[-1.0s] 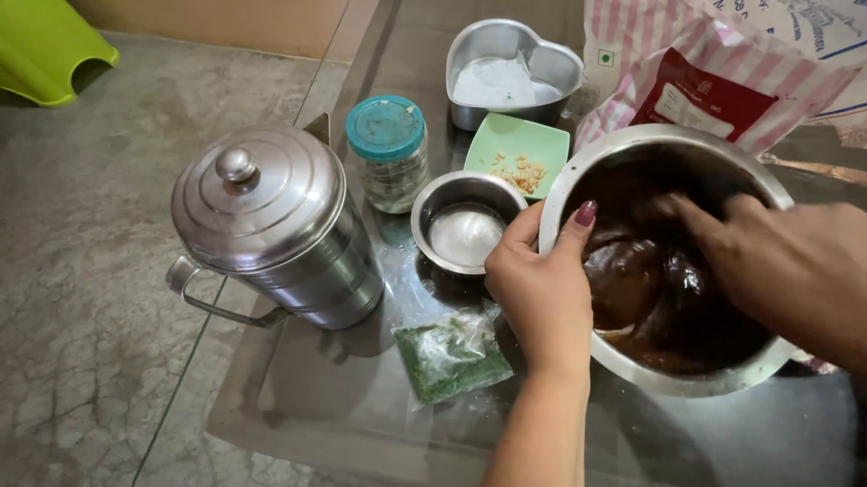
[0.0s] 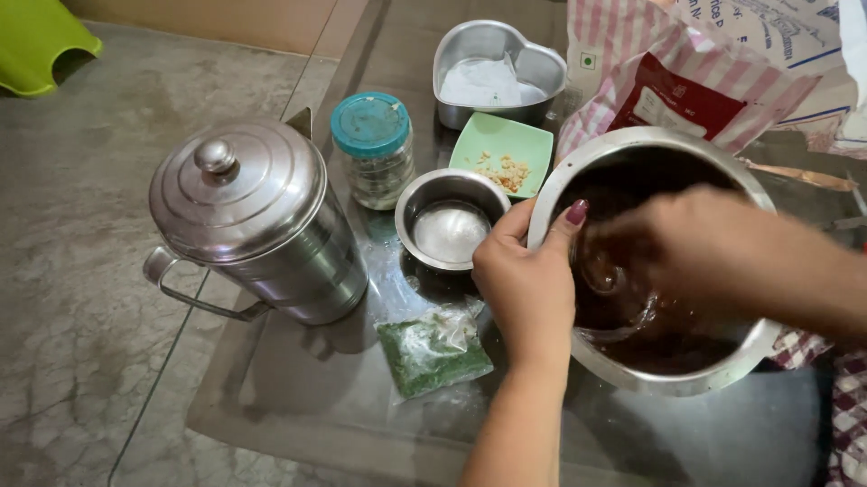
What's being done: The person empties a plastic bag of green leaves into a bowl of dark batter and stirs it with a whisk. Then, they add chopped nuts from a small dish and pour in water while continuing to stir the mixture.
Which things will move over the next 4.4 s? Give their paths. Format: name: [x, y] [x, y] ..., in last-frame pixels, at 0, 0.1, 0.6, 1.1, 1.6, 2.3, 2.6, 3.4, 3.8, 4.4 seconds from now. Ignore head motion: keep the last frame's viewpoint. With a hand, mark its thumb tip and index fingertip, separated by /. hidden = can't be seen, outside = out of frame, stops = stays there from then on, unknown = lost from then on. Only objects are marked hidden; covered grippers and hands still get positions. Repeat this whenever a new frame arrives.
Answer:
small metal whisk: [601, 265] [614, 259] [607, 262] [596, 279] [608, 292] [617, 264] [622, 332] [620, 241] [594, 271] [648, 212]
left hand: [581, 203]/[561, 199] [582, 203]/[562, 198] [590, 212]/[571, 207] [587, 210]/[567, 206] [584, 208]/[560, 206] [597, 206]/[573, 197] [604, 207]/[573, 190] [596, 207]/[568, 188] [580, 209]/[559, 206] [550, 196]/[545, 214]
right hand: [644, 279]/[611, 247] [692, 232]/[648, 203] [659, 291]/[612, 245] [656, 327]/[622, 276] [685, 327]/[613, 281] [690, 292]/[661, 241] [700, 360]/[676, 350] [694, 289]/[644, 223] [628, 300]/[613, 270] [716, 251]/[704, 220]

